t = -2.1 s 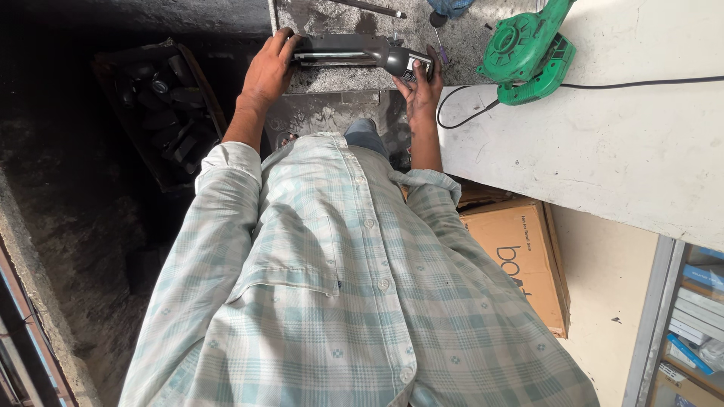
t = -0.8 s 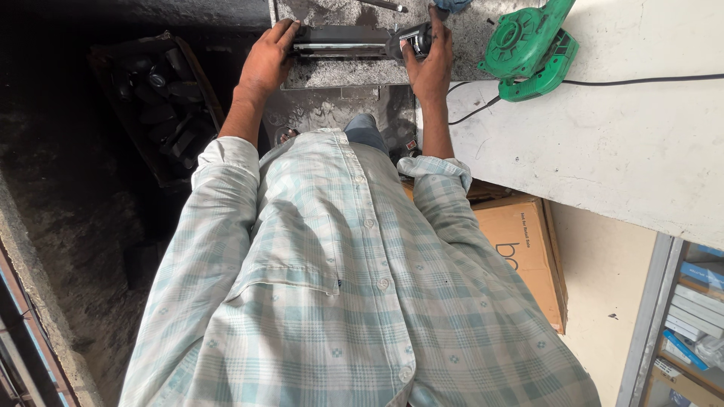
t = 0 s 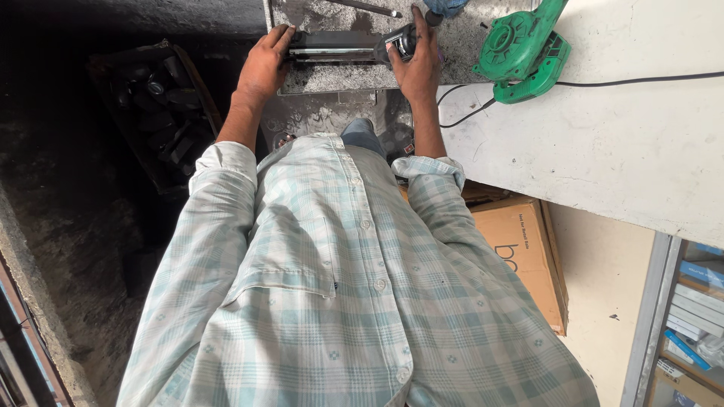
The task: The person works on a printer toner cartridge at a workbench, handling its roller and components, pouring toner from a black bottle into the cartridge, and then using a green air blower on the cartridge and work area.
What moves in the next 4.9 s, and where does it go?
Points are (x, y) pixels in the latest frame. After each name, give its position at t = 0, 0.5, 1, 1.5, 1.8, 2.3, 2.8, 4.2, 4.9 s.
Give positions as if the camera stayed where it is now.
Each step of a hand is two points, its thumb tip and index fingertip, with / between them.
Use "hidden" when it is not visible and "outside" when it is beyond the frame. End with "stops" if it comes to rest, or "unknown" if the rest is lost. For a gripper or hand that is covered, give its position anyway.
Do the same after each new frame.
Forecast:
black toner cartridge: (339, 47) (333, 49) (330, 49) (334, 48) (335, 47) (336, 47) (336, 48) (325, 49) (325, 50)
black toner bottle: (397, 44) (345, 46) (339, 35) (352, 35) (356, 35) (373, 35) (393, 36) (319, 38) (320, 37)
right hand: (385, 39)/outside (328, 42)/outside (320, 27)/outside (337, 28)/outside (344, 26)/outside (361, 24)/outside (383, 22)/outside (307, 23)/outside (303, 18)/outside

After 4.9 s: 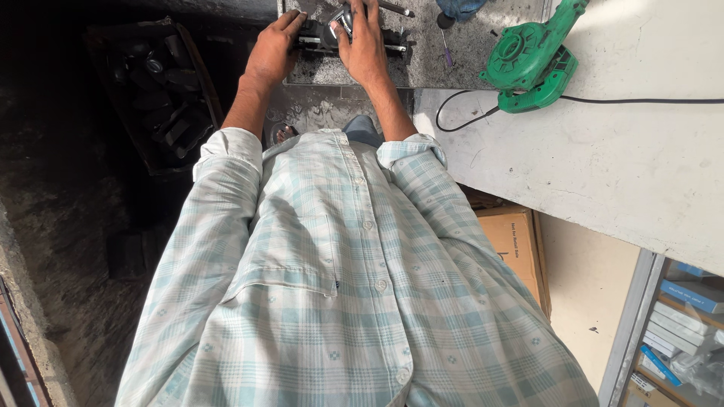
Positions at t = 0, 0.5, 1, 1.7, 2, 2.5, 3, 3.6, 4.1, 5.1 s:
black toner bottle: (338, 28) (359, 32) (340, 29) (331, 29) (329, 30) (345, 32) (389, 47) (403, 61) (404, 58) (409, 58)
left hand: (300, 52)/(312, 3) (297, 54)/(312, 4) (301, 53)/(313, 3) (299, 54)/(314, 4) (294, 55)/(311, 6) (297, 54)/(310, 6) (304, 54)/(310, 8) (301, 62)/(310, 22) (305, 47)/outside (302, 52)/(308, 9)
right hand: (323, 7)/outside (349, 7)/outside (326, 4)/outside unknown

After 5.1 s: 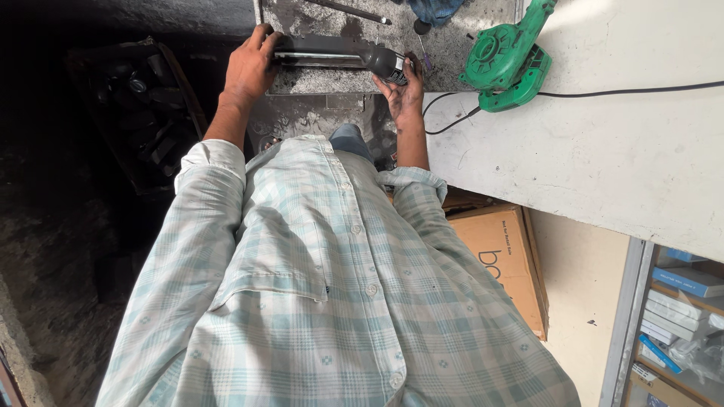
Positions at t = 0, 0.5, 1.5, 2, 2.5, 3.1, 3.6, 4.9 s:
black toner bottle: (387, 63) (386, 66) (383, 67) (394, 61) (394, 60) (383, 58) (375, 48) (389, 42)
left hand: (281, 64)/(285, 21) (287, 70)/(285, 22) (286, 62)/(292, 28) (291, 43)/(294, 26) (284, 65)/(292, 13) (285, 70)/(292, 22) (285, 72)/(292, 27) (281, 75)/(288, 30)
right hand: (407, 48)/(404, 40) (405, 49)/(403, 40) (402, 48)/(400, 40) (415, 46)/(414, 38) (417, 44)/(415, 36) (390, 37)/(402, 24) (360, 32)/outside (375, 30)/outside

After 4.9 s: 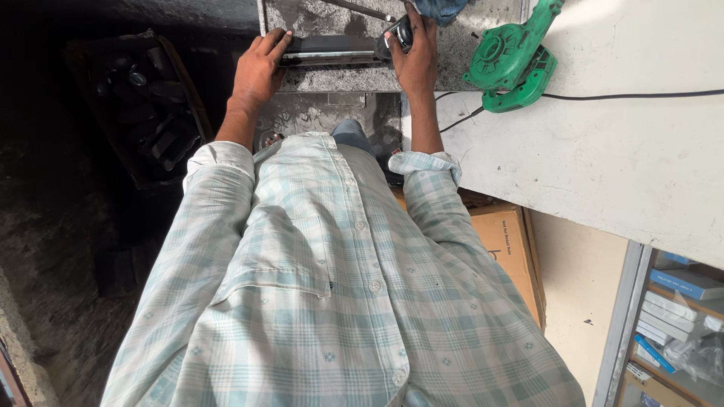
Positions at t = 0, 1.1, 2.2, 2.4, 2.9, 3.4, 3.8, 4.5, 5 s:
black toner bottle: (395, 40) (391, 41) (347, 39) (361, 44) (398, 70) (375, 65) (359, 52) (344, 43) (321, 43)
right hand: (382, 27)/outside (376, 26)/outside (332, 20)/outside (352, 18)/outside (417, 49)/(390, 33) (398, 47)/(384, 32) (348, 32)/(373, 3) (328, 38)/outside (302, 37)/outside

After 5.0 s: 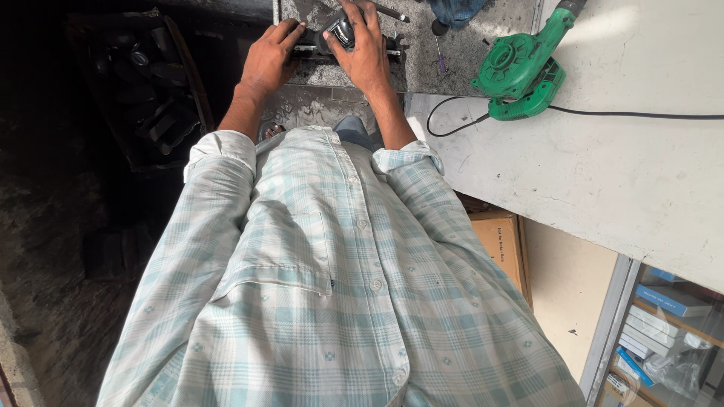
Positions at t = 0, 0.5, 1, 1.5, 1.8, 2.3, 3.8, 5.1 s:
black toner bottle: (337, 35) (383, 42) (397, 44) (420, 51) (420, 50) (398, 51) (406, 58) (405, 58)
left hand: (299, 62)/(309, 16) (300, 63)/(310, 19) (300, 61)/(309, 17) (299, 61)/(308, 17) (297, 61)/(308, 17) (297, 62)/(306, 19) (302, 53)/(310, 0) (304, 53)/(300, 2)
right hand: (318, 28)/outside (367, 34)/outside (384, 34)/(410, 1) (410, 35)/(441, 7) (411, 33)/(443, 6) (392, 30)/(424, 4) (426, 42)/(434, 32) (424, 42)/(431, 31)

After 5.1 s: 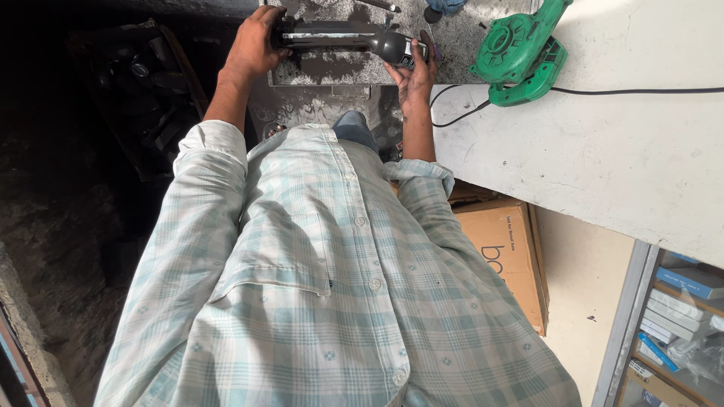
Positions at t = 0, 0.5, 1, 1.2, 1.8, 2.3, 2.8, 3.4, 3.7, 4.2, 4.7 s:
black toner bottle: (397, 49) (400, 52) (399, 53) (401, 54) (435, 64) (428, 43) (425, 30) stops
small purple-handled screwdriver: (439, 50) (439, 50) (439, 50) (439, 50) hidden hidden (439, 49) (418, 74) (379, 54) (364, 50) (369, 55)
left hand: (295, 50)/outside (288, 48)/outside (290, 51)/outside (292, 51)/(292, 0) (289, 54)/(291, 4) (283, 57)/(281, 9) (275, 51)/(272, 1) (276, 52)/(273, 4) (283, 50)/(280, 3) stops
right hand: (416, 30)/(424, 19) (419, 34)/(425, 22) (419, 36)/(424, 24) (422, 37)/(422, 27) (448, 64)/(436, 44) (394, 34)/(435, 1) (430, 40)/(451, 24) (415, 64)/(423, 59) (371, 46)/(376, 36) (355, 41)/(358, 29) (363, 45)/(365, 36)

